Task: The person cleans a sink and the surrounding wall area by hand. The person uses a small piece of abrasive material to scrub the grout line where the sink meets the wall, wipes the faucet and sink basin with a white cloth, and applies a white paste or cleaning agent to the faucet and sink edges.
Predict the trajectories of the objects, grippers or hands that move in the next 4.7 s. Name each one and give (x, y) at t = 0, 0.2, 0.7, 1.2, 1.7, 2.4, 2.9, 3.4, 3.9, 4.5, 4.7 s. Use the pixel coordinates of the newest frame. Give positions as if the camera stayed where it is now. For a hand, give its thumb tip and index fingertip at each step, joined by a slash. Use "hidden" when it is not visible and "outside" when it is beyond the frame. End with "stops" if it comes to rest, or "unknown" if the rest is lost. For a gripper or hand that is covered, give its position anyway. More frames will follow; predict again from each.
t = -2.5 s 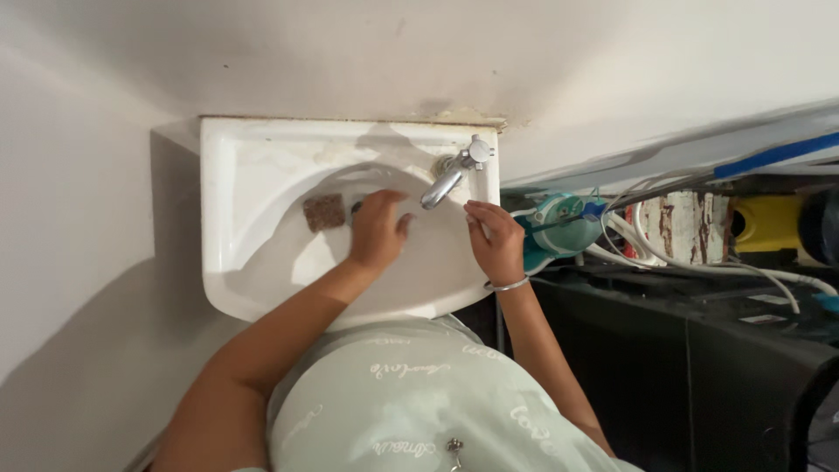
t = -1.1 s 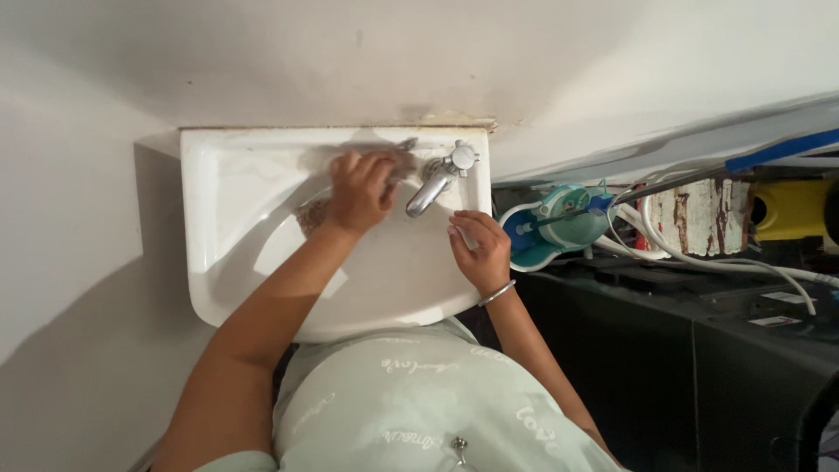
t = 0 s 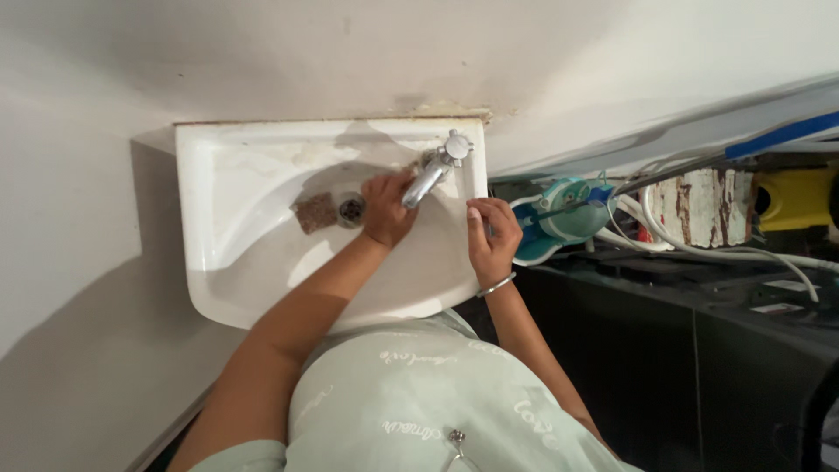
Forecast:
gray steel wool scrubber: (409, 174) (454, 197) (420, 176) (422, 176) (434, 198) (442, 188) (454, 181) (450, 181) (428, 186) (427, 175) (451, 199)
left hand: (419, 193)/(418, 177) (446, 217)/(459, 207) (412, 194)/(422, 183) (432, 186)/(424, 182) (429, 212)/(447, 198) (442, 203)/(452, 194) (403, 233)/(400, 189) (402, 218)/(403, 190) (389, 205)/(386, 193) (362, 209)/(353, 190) (341, 220)/(325, 201)
right hand: (473, 208)/(471, 205) (480, 211)/(478, 206) (484, 208)/(481, 204) (489, 210)/(484, 208) (490, 207)/(485, 206) (468, 210)/(471, 196) (447, 186)/(446, 194) (459, 172)/(441, 196) (432, 178)/(426, 184) (420, 171)/(434, 192) (454, 181)/(433, 174)

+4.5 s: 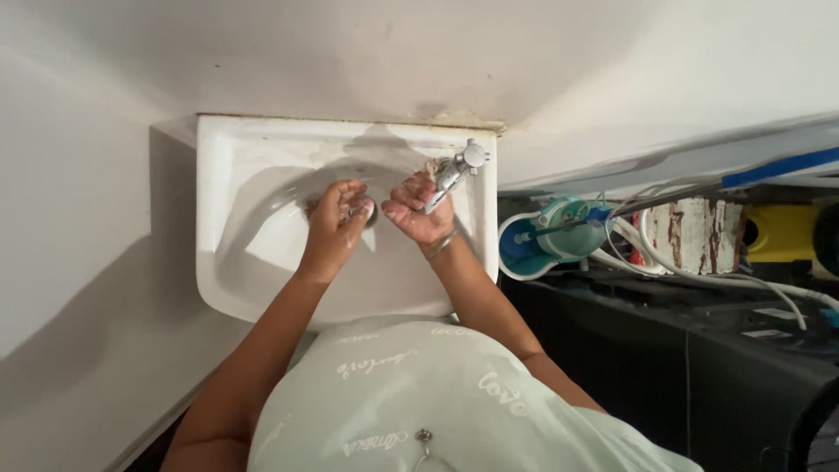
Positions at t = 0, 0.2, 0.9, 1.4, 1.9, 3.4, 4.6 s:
gray steel wool scrubber: (431, 174) (453, 199) (442, 186) (444, 191) (432, 186) (442, 150) hidden
left hand: (366, 204)/(357, 185) (343, 214)/(329, 194) (380, 222)/(371, 201) (381, 233)/(373, 211) (353, 237)/(346, 219) (402, 191)/(393, 164) (443, 215)/(419, 210)
right hand: (424, 170)/(437, 191) (457, 182)/(437, 173) (445, 172)/(440, 186) (453, 178)/(437, 184) (452, 161)/(447, 169) (468, 131)/(453, 146) (478, 149)/(456, 152)

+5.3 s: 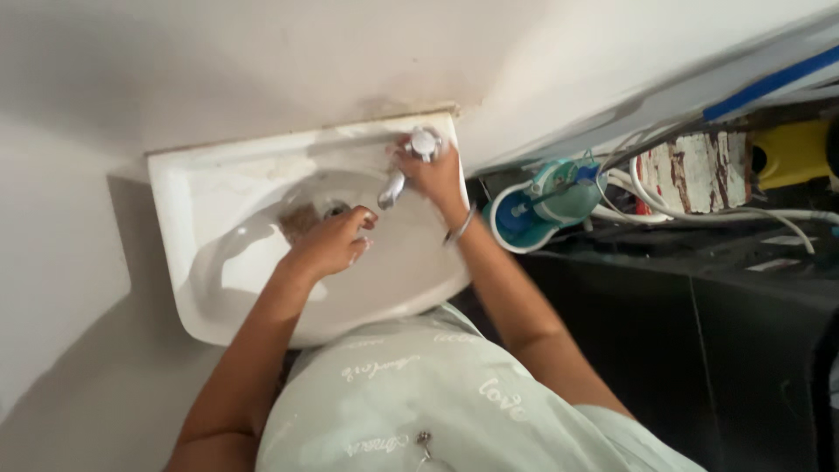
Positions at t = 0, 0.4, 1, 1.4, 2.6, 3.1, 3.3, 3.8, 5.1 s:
gray steel wool scrubber: (405, 148) (406, 158) (429, 160) (425, 170) (405, 154) (396, 162) (401, 151) (392, 162) (414, 190)
left hand: (367, 242)/(369, 221) (364, 260)/(364, 237) (379, 264)/(377, 237) (377, 228)/(378, 212) (403, 169)/(411, 144) (396, 176)/(410, 141) (397, 155)/(406, 147) (403, 144)/(415, 151) (398, 191)/(397, 184)
right hand: (396, 155)/(404, 143) (396, 160)/(412, 154) (409, 166)/(423, 138) (444, 150)/(423, 136) (455, 191)/(448, 187) (464, 188)/(449, 190) (462, 187)/(448, 189) (466, 189)/(449, 190) (441, 201)/(440, 180)

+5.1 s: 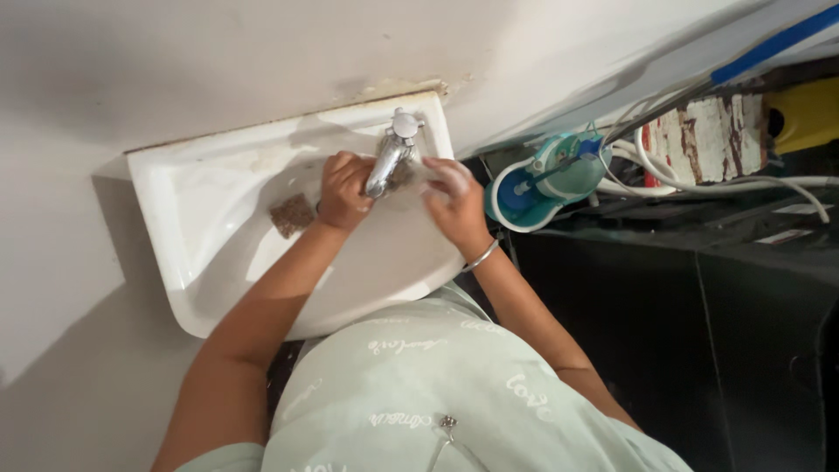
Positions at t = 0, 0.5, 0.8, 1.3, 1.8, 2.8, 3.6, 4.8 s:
gray steel wool scrubber: (399, 176) (416, 173) (419, 164) (425, 152) (420, 152) (380, 139) (395, 133) (410, 176)
left hand: (382, 178)/(380, 170) (348, 189)/(336, 168) (349, 200)/(339, 183) (345, 207)/(336, 193) (339, 201)/(332, 190) (363, 139)/(380, 105) (377, 178)/(392, 120) (409, 189)/(411, 187)
right hand: (426, 187)/(424, 165) (410, 183)/(416, 168) (414, 179)/(414, 157) (420, 157)/(427, 151) (425, 163)/(426, 155) (450, 119)/(440, 100) (496, 119)/(458, 115) (486, 119)/(455, 121)

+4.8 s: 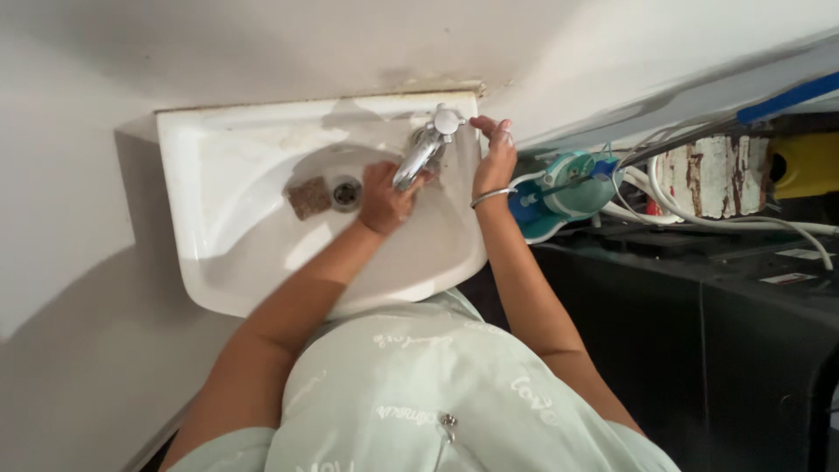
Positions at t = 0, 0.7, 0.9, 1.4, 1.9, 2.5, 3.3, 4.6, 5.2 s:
gray steel wool scrubber: (427, 170) (453, 173) (423, 168) (453, 175) (420, 163) (393, 151) (354, 133) stops
left hand: (425, 182)/(427, 181) (434, 191)/(441, 181) (414, 187)/(422, 173) (433, 188)/(443, 186) (413, 184)/(417, 171) (395, 198)/(405, 192) (361, 160)/(369, 152) (366, 160)/(374, 150) (362, 166)/(375, 155)

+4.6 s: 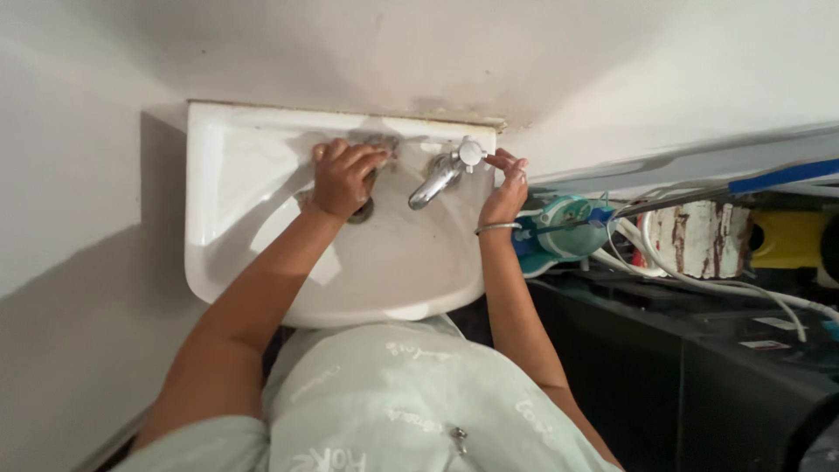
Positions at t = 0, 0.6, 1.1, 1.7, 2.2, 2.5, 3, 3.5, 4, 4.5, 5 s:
gray steel wool scrubber: (379, 147) (378, 151) (395, 160) (388, 156) (412, 169) (410, 166) (394, 151) (375, 145) (420, 162) (418, 154) (450, 195)
left hand: (386, 177)/(396, 168) (383, 182)/(397, 173) (379, 177)/(387, 168) (391, 182)/(402, 171) (395, 192)/(403, 182) (399, 184)/(406, 174) (400, 176)/(410, 165) (372, 176)/(384, 166) (410, 180)/(416, 167) (419, 173)/(427, 163) (431, 212)/(437, 206)
right hand: (524, 161)/(489, 158) (524, 162)/(500, 152) (512, 160)/(489, 153) (517, 161)/(491, 158) (508, 163)/(494, 154) (506, 160)/(499, 146) (504, 158)/(498, 145) (503, 156)/(486, 150) (500, 153)/(495, 139) (498, 153)/(498, 138) (505, 156)/(487, 150)

